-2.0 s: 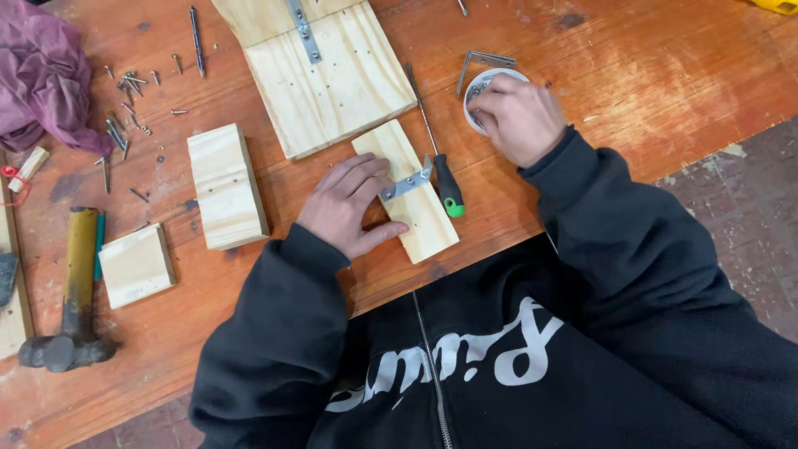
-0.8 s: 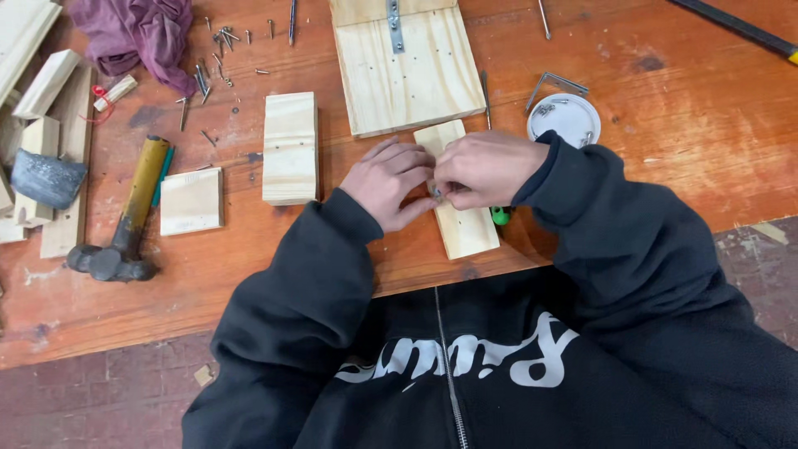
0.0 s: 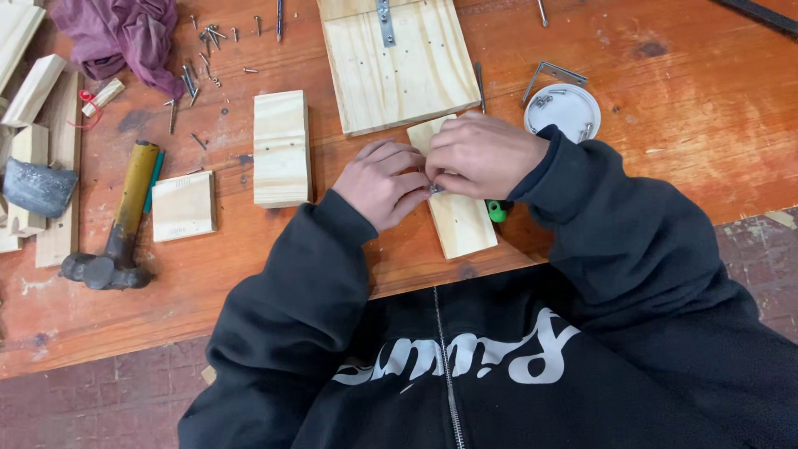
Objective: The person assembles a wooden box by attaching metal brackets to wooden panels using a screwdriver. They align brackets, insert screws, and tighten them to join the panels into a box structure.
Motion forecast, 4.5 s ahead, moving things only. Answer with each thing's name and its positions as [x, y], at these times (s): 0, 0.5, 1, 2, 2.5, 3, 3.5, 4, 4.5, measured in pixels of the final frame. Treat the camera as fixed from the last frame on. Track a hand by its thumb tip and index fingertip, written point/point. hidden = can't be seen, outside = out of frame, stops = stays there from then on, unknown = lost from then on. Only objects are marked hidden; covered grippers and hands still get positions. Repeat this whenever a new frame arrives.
green and black screwdriver: [495, 208] [495, 208] [495, 208] [513, 57] [501, 71] [483, 88] [474, 90] [466, 96] [456, 113]
left hand: [428, 190]/[420, 184] [430, 188]/[421, 183] [443, 189]/[441, 184] [439, 188]/[433, 180] [436, 189]/[427, 182] stops
right hand: [441, 183]/[444, 180] [439, 183]/[445, 180] [503, 142]/[485, 148] [496, 84]/[478, 59] [504, 80]/[472, 62] [489, 94]/[455, 84] [478, 104]/[455, 89] [462, 114]/[451, 87] [432, 131]/[487, 29]

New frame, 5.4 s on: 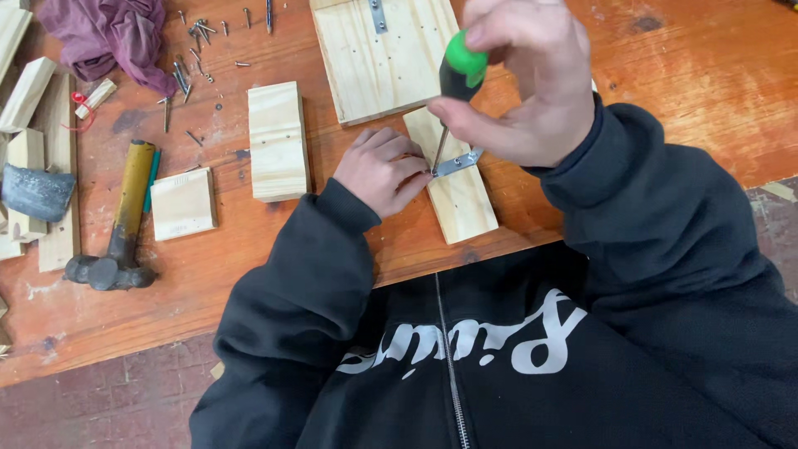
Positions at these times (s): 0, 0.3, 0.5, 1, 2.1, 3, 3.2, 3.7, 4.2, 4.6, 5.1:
green and black screwdriver: [454, 97] [453, 108] [457, 104] [455, 96] [450, 105] [437, 112] [437, 108] [443, 104] [617, 62] [539, 115] [513, 136]
left hand: [431, 172]/[423, 169] [428, 173]/[424, 169] [429, 176]/[423, 170] [428, 177]/[424, 171] [428, 177]/[423, 170] [427, 181]/[424, 168] [437, 199]/[424, 166] stops
right hand: [433, 101]/[475, 45] [458, 98]/[485, 45] [458, 97]/[490, 35] [438, 104]/[474, 33] [445, 102]/[476, 34] [445, 104]/[463, 38] [444, 100]/[468, 30] [432, 110]/[476, 41] [613, 48]/[702, 12] [536, 132]/[566, 120] [509, 162]/[521, 138]

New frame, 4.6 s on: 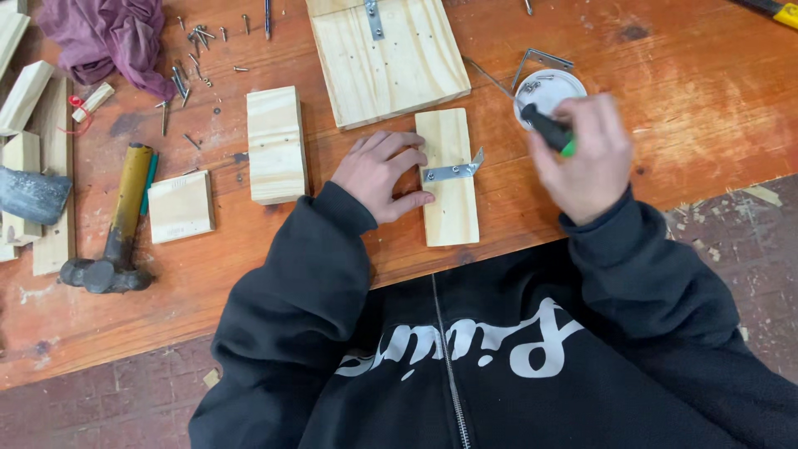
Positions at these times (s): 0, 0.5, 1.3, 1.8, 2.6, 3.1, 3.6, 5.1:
narrow wooden panel with metal bracket: [448, 177] [446, 178] [440, 159] [421, 161] [410, 195] [480, 130] [510, 80] [472, 94]
green and black screwdriver: [534, 116] [509, 136] [508, 128] stops
wooden base with attached side panel: [388, 55] [388, 55] [388, 55] [388, 55] [388, 55] [382, 52] [380, 82] [386, 145]
small metal screw: [430, 176] [430, 176] [434, 149] [416, 156] [474, 134] [518, 117] [548, 91] [483, 91]
left hand: [432, 198]/[421, 168] [431, 198]/[421, 168] [425, 162]/[411, 132] [408, 153]/[407, 131] [421, 160]/[405, 136] [398, 132]/[369, 90] [424, 166]/[398, 137] [490, 209]/[452, 173]
right hand: [531, 133]/[559, 121] [505, 162]/[516, 139] [487, 151]/[483, 154] [460, 176]/[460, 171] [430, 174]/[417, 143] [502, 130]/[520, 90] [533, 96]/[566, 67] [490, 98]/[482, 77]

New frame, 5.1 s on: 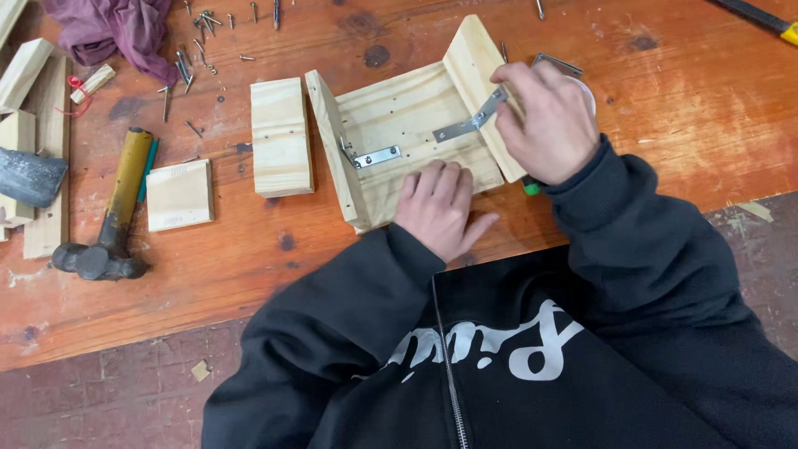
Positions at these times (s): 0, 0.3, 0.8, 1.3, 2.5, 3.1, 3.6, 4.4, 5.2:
narrow wooden panel with metal bracket: [486, 97] [479, 105] [480, 110] [475, 107] [472, 104] [483, 151] stops
small metal screw: [497, 95] [485, 104] [476, 107] [471, 103] stops
small metal screw: hidden hidden hidden hidden hidden hidden hidden [524, 102] [421, 139]
left hand: [498, 213]/[462, 175] [494, 207]/[452, 172] [493, 209]/[453, 171] [494, 211]/[459, 162] [495, 209]/[459, 161] [476, 203]/[457, 186] [476, 204]/[459, 186] [478, 203]/[456, 189] [495, 213]/[454, 168]
right hand: [505, 102]/[498, 81] [500, 119]/[485, 91] [497, 114]/[484, 92] [487, 115]/[480, 87] [477, 114]/[479, 86] [569, 120]/[565, 106] [559, 130]/[549, 132] [524, 99]/[520, 100] [427, 126]/[419, 139]

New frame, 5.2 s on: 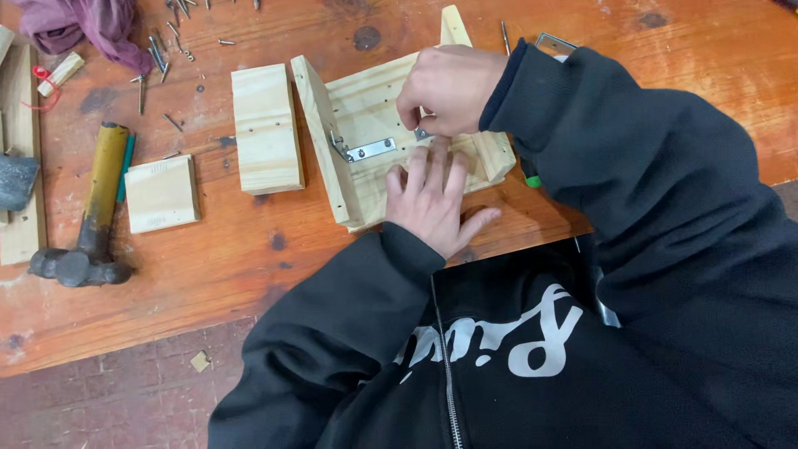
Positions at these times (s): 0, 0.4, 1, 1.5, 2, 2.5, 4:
green and black screwdriver: [527, 168] [527, 168] [527, 168] [527, 168] [527, 168] [527, 168] [607, 64]
small metal screw: [420, 130] [423, 128] [425, 128] [437, 124] hidden hidden [452, 116]
right hand: [426, 115]/[418, 128] [433, 112]/[427, 125] [437, 111]/[429, 124] [447, 110]/[443, 119] [455, 101]/[456, 105] [448, 101]/[454, 99] [626, 81]/[644, 52]

